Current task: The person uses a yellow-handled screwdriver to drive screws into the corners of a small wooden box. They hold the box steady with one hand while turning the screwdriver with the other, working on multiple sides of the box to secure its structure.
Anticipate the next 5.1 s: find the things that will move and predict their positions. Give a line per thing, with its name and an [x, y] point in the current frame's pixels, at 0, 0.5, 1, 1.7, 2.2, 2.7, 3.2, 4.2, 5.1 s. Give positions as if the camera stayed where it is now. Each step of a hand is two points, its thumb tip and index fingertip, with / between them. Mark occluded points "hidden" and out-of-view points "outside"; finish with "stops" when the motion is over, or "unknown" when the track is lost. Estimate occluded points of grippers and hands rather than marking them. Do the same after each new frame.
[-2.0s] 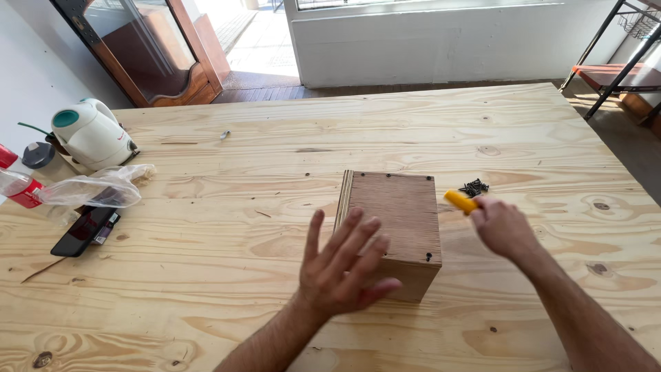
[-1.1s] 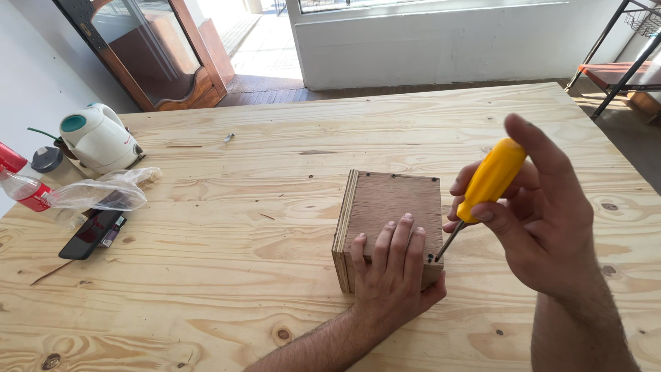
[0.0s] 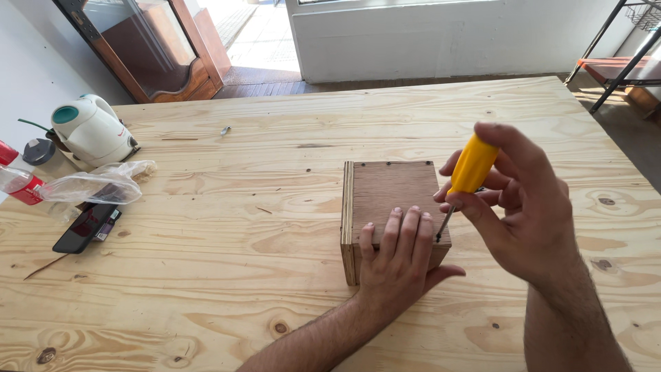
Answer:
yellow-handled screwdriver: [464, 184] [450, 175] [480, 198] [436, 192] [469, 181] [461, 186] [463, 178] [463, 176] [466, 196]
left hand: [468, 270]/[424, 219] [472, 146]/[479, 138] [511, 168]/[532, 162] [495, 169]/[477, 161] [515, 162]/[492, 133] [522, 184]/[487, 156] [507, 168]/[497, 133] [488, 166]/[480, 150] [488, 216]/[415, 109]
right hand: [451, 197]/[481, 132] [436, 195]/[458, 180] [514, 136]/[454, 115] [482, 188]/[447, 158] [495, 209]/[465, 172] [485, 218]/[465, 180] [480, 219]/[468, 181] [442, 157]/[450, 118] [501, 174]/[455, 157]

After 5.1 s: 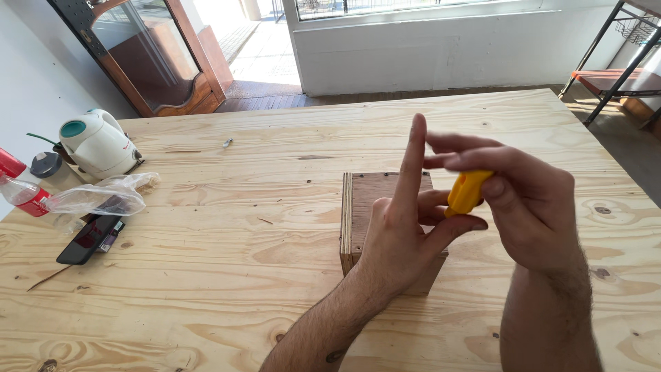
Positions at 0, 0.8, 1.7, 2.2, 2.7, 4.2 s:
yellow-handled screwdriver: [461, 203] [450, 210] [466, 199] [450, 199] [453, 191] [462, 192]
left hand: [482, 221]/[411, 121] [413, 223]/[400, 168] [426, 225]/[402, 176] [432, 218]/[409, 170] stops
right hand: [491, 181]/[450, 165] [452, 186]/[454, 167] [496, 171]/[461, 147] [472, 174]/[443, 150] [466, 169]/[454, 129] [449, 177]/[466, 147]

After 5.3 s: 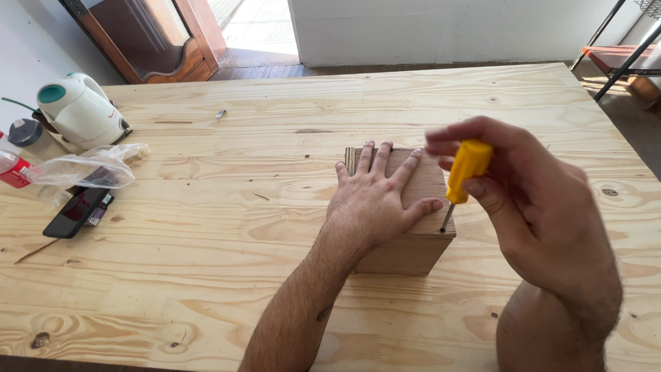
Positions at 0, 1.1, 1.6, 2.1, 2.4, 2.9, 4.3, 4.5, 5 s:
yellow-handled screwdriver: [462, 184] [492, 174] [482, 180] [478, 184] [475, 184] [482, 184] [495, 179] [466, 185] [495, 179]
black screw: [442, 229] [449, 231] [450, 232] [453, 233] [454, 236] [452, 237] hidden [451, 239] [456, 241]
left hand: [443, 198]/[418, 147] [441, 197]/[419, 147] [441, 197]/[420, 147] [444, 197]/[421, 149] [444, 196]/[423, 147] [423, 159]/[453, 140] [486, 136]/[483, 183] [442, 135]/[493, 149] [475, 133]/[492, 198]
right hand: [478, 170]/[449, 131] [490, 148]/[507, 87] [459, 170]/[496, 123] [485, 154]/[489, 129] [479, 158]/[479, 116] [483, 154]/[499, 124] [518, 146]/[491, 124] [491, 158]/[472, 136] [510, 151]/[487, 128]

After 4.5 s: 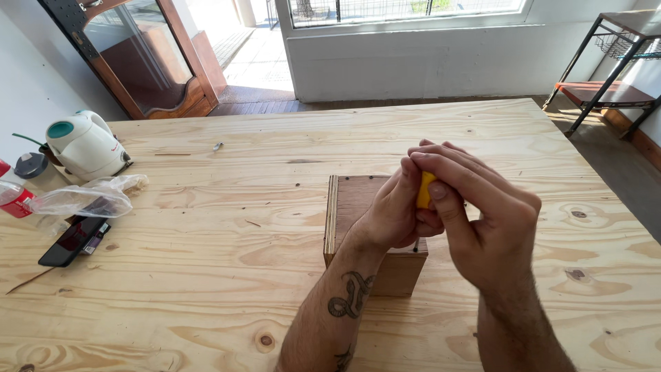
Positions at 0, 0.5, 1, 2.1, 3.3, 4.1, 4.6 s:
yellow-handled screwdriver: [424, 202] [443, 194] [441, 202] [438, 187] hidden [439, 192] [443, 189]
left hand: [404, 159]/[450, 171] [422, 156]/[448, 212] [414, 149]/[446, 198] [450, 164]/[455, 170] [442, 170]/[462, 197] [408, 151]/[436, 204] [419, 137]/[444, 186]
right hand: [438, 176]/[422, 159] [452, 170]/[432, 152] [454, 184]/[436, 154] [450, 194]/[426, 148] [507, 222]/[428, 158] [468, 210]/[419, 151] [476, 215]/[421, 142]

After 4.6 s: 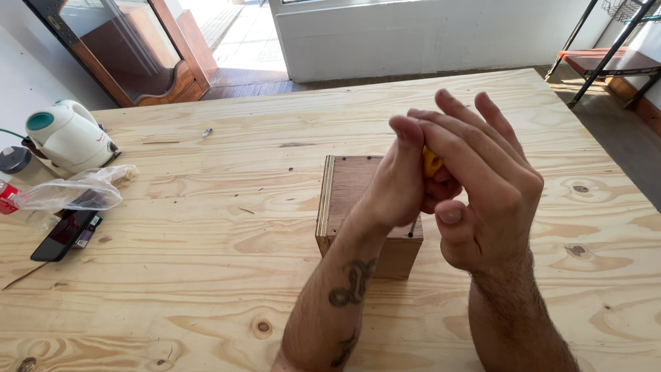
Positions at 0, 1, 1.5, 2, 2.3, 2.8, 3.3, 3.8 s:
yellow-handled screwdriver: [428, 176] [425, 180] [423, 180] [439, 173] [427, 184] [421, 172] [416, 162] [432, 165]
left hand: [401, 119]/[433, 171] [378, 99]/[425, 173] [394, 110]/[434, 177] [412, 137]/[441, 187] [403, 128]/[437, 182] [423, 148]/[435, 191] [434, 134]/[436, 181] [434, 118]/[445, 167]
right hand: [457, 210]/[403, 124] [455, 182]/[415, 129] [454, 186]/[415, 124] [468, 200]/[414, 136] [451, 208]/[408, 130] [466, 249]/[407, 144] [417, 145]/[401, 112] [403, 174]/[391, 134]

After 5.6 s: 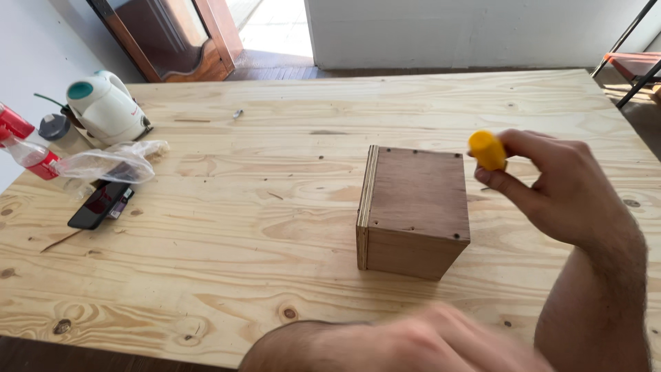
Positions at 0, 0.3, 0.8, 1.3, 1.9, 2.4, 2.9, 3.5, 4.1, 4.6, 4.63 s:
yellow-handled screwdriver: [489, 160] [532, 154] [466, 254] stops
black screw: hidden hidden hidden hidden hidden [502, 172] [497, 166] [381, 214] [379, 219] stops
left hand: [456, 354]/[469, 355] [320, 164]/[329, 134] [341, 191]/[360, 156] [350, 207]/[362, 168] [352, 208]/[361, 165] [350, 236]/[361, 171] [365, 262]/[360, 173] [372, 260]/[362, 169] [375, 263]/[366, 173] [374, 260]/[361, 169] [373, 260]/[361, 168]
right hand: [483, 175]/[486, 159] [500, 167]/[515, 151] [484, 186]/[490, 191] [498, 182]/[502, 172] [490, 182]/[494, 180] [504, 172]/[505, 171] [496, 165]/[499, 161] [402, 211]/[382, 209] [395, 225]/[362, 190] [495, 175]/[497, 168] [495, 178]/[499, 170]

